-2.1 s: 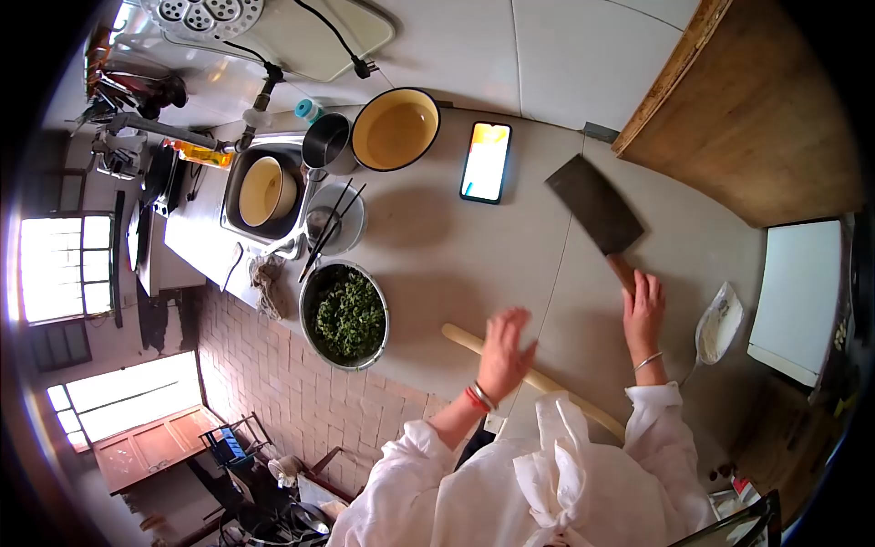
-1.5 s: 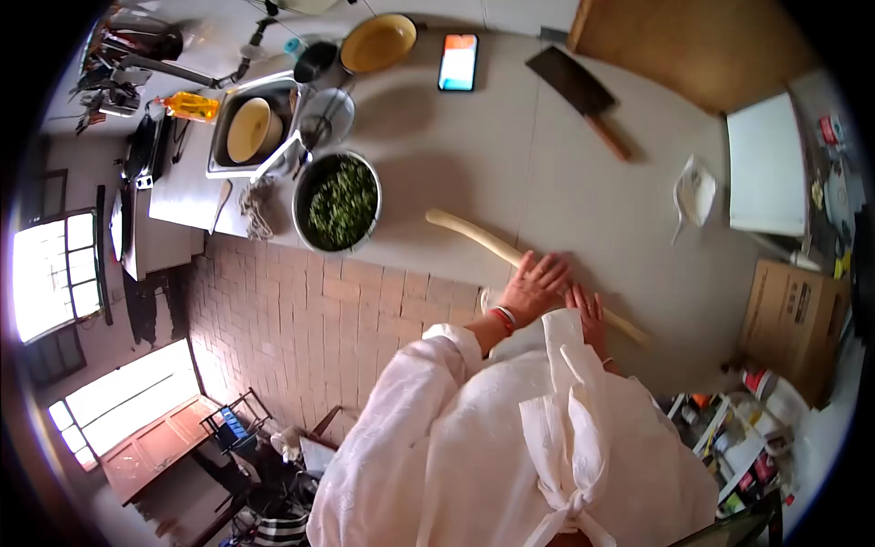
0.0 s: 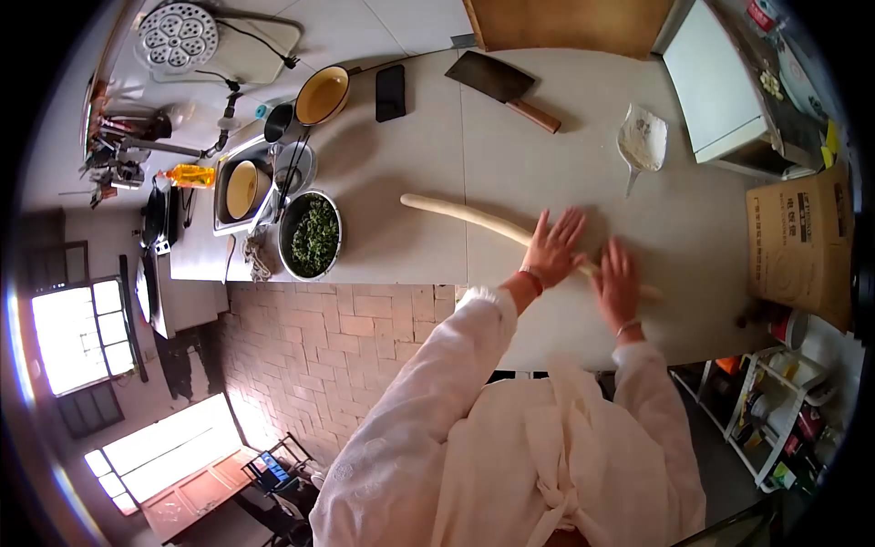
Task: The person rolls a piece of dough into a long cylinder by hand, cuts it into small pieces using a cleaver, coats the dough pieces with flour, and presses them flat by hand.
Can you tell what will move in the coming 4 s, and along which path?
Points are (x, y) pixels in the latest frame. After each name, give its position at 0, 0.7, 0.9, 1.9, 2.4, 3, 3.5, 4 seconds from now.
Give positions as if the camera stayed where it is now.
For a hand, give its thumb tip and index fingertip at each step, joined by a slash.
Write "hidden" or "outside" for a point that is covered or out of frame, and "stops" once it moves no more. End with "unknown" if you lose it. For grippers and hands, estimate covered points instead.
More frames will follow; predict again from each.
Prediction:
long dough roll: (536, 242) (594, 264) (591, 285) (576, 288) (576, 282) (594, 255) (607, 265) (600, 260)
left hand: (585, 256)/(583, 216) (536, 233)/(533, 204) (521, 279)/(524, 251) (479, 255)/(476, 215) (473, 236)/(464, 199) (583, 225)/(583, 194) (573, 232)/(564, 193) (551, 229)/(550, 186)
right hand: (594, 272)/(605, 247) (551, 242)/(560, 219) (523, 287)/(538, 259) (559, 296)/(595, 272) (583, 285)/(614, 258) (569, 241)/(580, 221) (591, 261)/(620, 239) (611, 269)/(634, 242)

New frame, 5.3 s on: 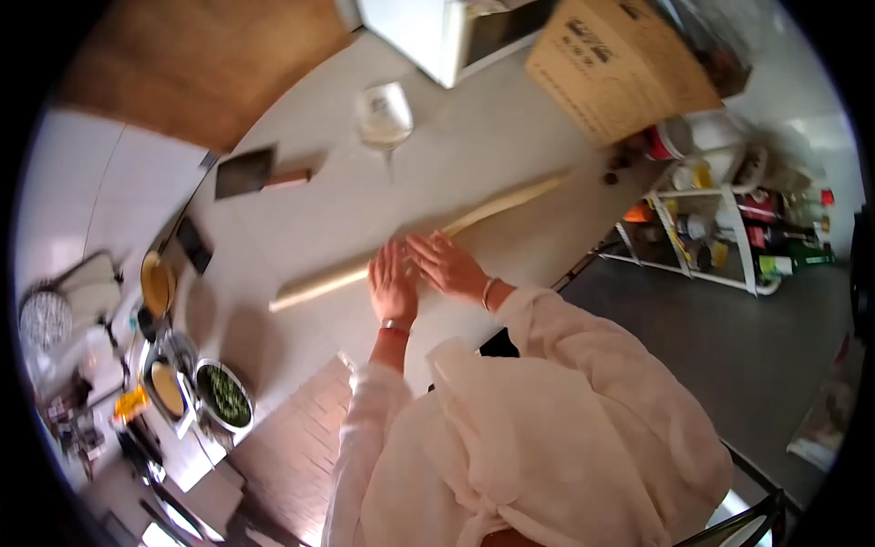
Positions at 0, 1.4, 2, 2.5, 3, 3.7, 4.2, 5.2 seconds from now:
long dough roll: (420, 243) (388, 258) (399, 282) (381, 257) (394, 254) (394, 255) (400, 240) (376, 252)
left hand: (411, 267)/(397, 241) (357, 253)/(313, 248) (360, 296)/(319, 286) (288, 268)/(272, 250) (285, 277)/(264, 266) (320, 273)/(300, 252) (372, 234)/(342, 216) (299, 260)/(265, 256)
right hand: (423, 275)/(411, 251) (523, 208)/(530, 180) (541, 225)/(552, 200) (326, 278)/(316, 253) (301, 283)/(298, 249) (362, 273)/(366, 235) (482, 206)/(500, 176) (516, 176)/(522, 147)

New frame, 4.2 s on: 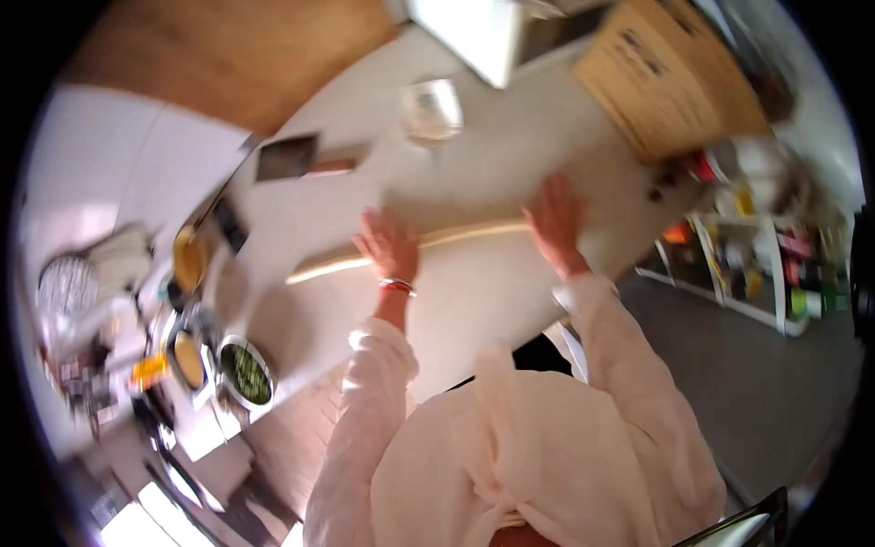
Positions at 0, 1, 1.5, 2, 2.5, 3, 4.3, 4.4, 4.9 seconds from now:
long dough roll: (440, 238) (415, 248) (408, 248) (422, 267) (409, 259) (380, 277) (445, 276) (451, 269) (433, 266)
left hand: (413, 230)/(383, 209) (336, 249)/(302, 242) (317, 243)/(285, 234) (387, 300)/(382, 275) (345, 297)/(327, 276) (322, 293)/(287, 286) (415, 286)/(396, 264) (414, 277)/(387, 256) (392, 262)/(362, 241)
right hand: (526, 212)/(546, 182) (562, 184)/(570, 154) (556, 185)/(564, 159) (398, 306)/(391, 272) (369, 313)/(357, 280) (383, 306)/(367, 276) (427, 313)/(414, 283) (431, 307)/(415, 275) (487, 277)/(467, 246)

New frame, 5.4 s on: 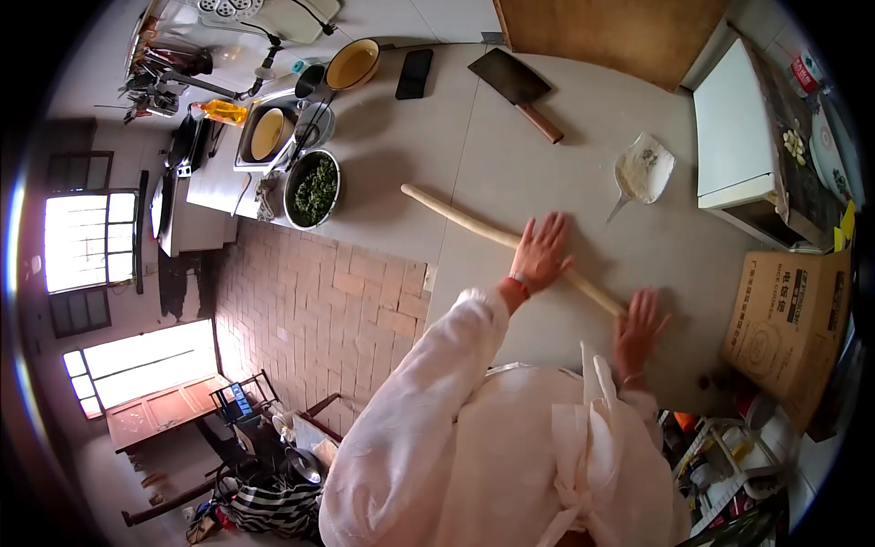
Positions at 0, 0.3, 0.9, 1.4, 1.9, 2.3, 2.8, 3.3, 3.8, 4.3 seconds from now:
long dough roll: (539, 256) (533, 254) (538, 246) (540, 257) (530, 240) (528, 243) (524, 239) (524, 250) (546, 238) (513, 225)
left hand: (571, 258)/(566, 221) (508, 223)/(489, 190) (454, 191)/(451, 165) (443, 178)/(440, 151) (463, 174)/(455, 142) (571, 263)/(572, 223) (550, 235)/(534, 196) (493, 219)/(480, 186) (463, 203)/(471, 185) (403, 174)/(411, 170)
right hand: (621, 314)/(640, 290) (632, 325)/(653, 304) (480, 233)/(495, 203) (472, 224)/(501, 198) (519, 217)/(545, 198) (595, 291)/(616, 269) (635, 302)/(657, 285) (638, 314)/(664, 297) (646, 314)/(666, 304) (646, 300)/(649, 295)

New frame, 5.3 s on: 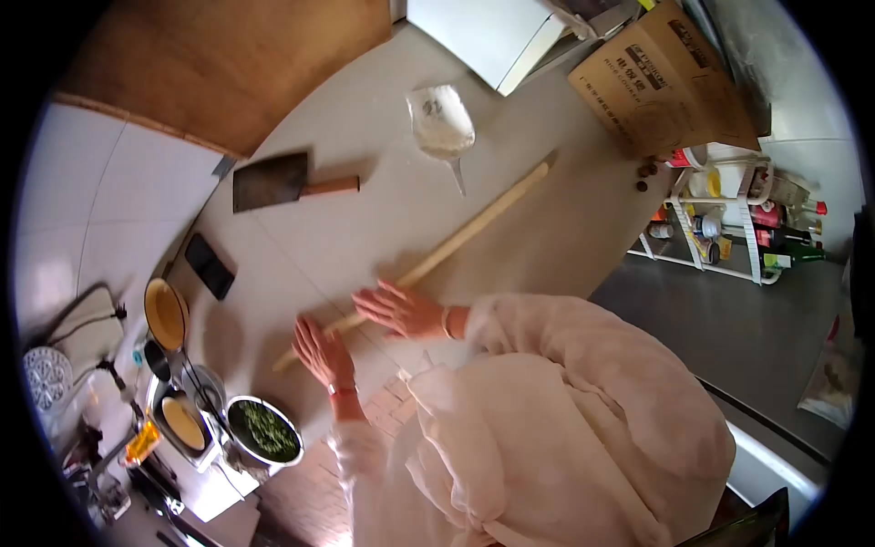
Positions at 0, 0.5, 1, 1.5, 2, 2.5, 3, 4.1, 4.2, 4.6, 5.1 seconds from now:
cleaver with wooden handle: (284, 183) (284, 183) (285, 186) (533, 224) (590, 225) (584, 221) (575, 209) (565, 211) (566, 223) (562, 225) (560, 228)
long dough roll: (420, 271) (404, 289) (406, 295) (443, 285) (485, 265) (497, 259) (496, 259) (475, 270) (472, 275) (467, 278) (457, 282)
left hand: (332, 331)/(305, 316) (336, 344)/(307, 331) (428, 312)/(412, 286) (467, 308)/(463, 279) (552, 220)/(556, 203) (550, 212)/(553, 205) (551, 210)/(551, 203) (536, 219)/(539, 209) (537, 222)/(541, 210) (537, 225)/(541, 217) (524, 216)/(529, 207)
right hand: (387, 339)/(359, 308) (392, 338)/(367, 310) (316, 211)/(302, 198) (559, 285)/(562, 264) (607, 267)/(611, 260) (609, 263)/(614, 258) (599, 248)/(604, 245) (592, 254)/(598, 251) (594, 264)/(601, 261) (588, 268)/(595, 265) (589, 271)/(595, 267)

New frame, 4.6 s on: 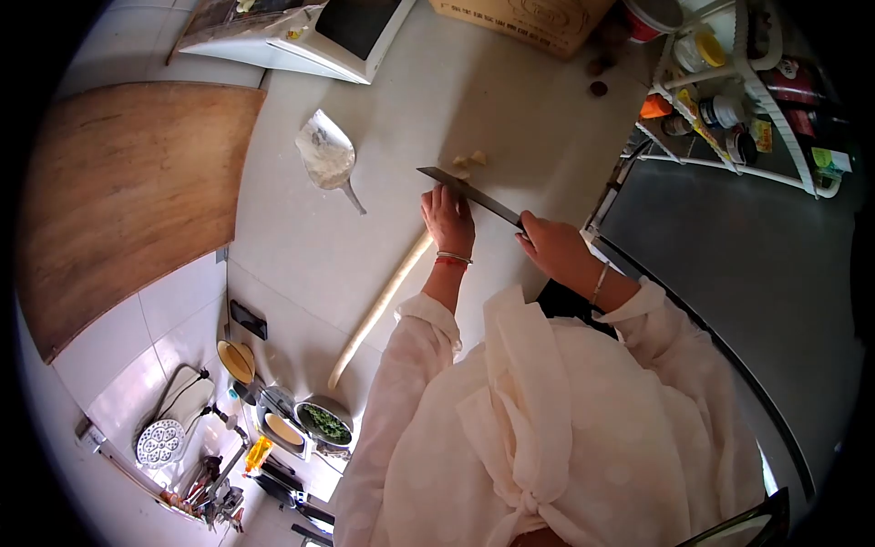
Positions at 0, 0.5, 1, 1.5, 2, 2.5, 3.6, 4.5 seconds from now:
cleaver with wooden handle: (477, 196) (466, 204) (452, 191) (472, 222) (484, 228) (473, 237) (453, 238) (460, 252)
long dough roll: (390, 289) (382, 295) (380, 298) (382, 303) (379, 309) (377, 310) (372, 315) (372, 322)
left hand: (461, 199)/(459, 190) (440, 198)/(440, 187) (443, 204)/(434, 194) (449, 216)/(446, 205) (455, 231)/(449, 220) (456, 232)/(452, 222) (428, 224)/(423, 214) (438, 242)/(434, 232)
right hand: (519, 238)/(531, 230) (511, 247)/(523, 237) (495, 228)/(506, 220) (517, 265)/(528, 255) (524, 276)/(536, 268) (515, 277)/(526, 267) (496, 281)/(508, 271) (505, 290)/(516, 280)

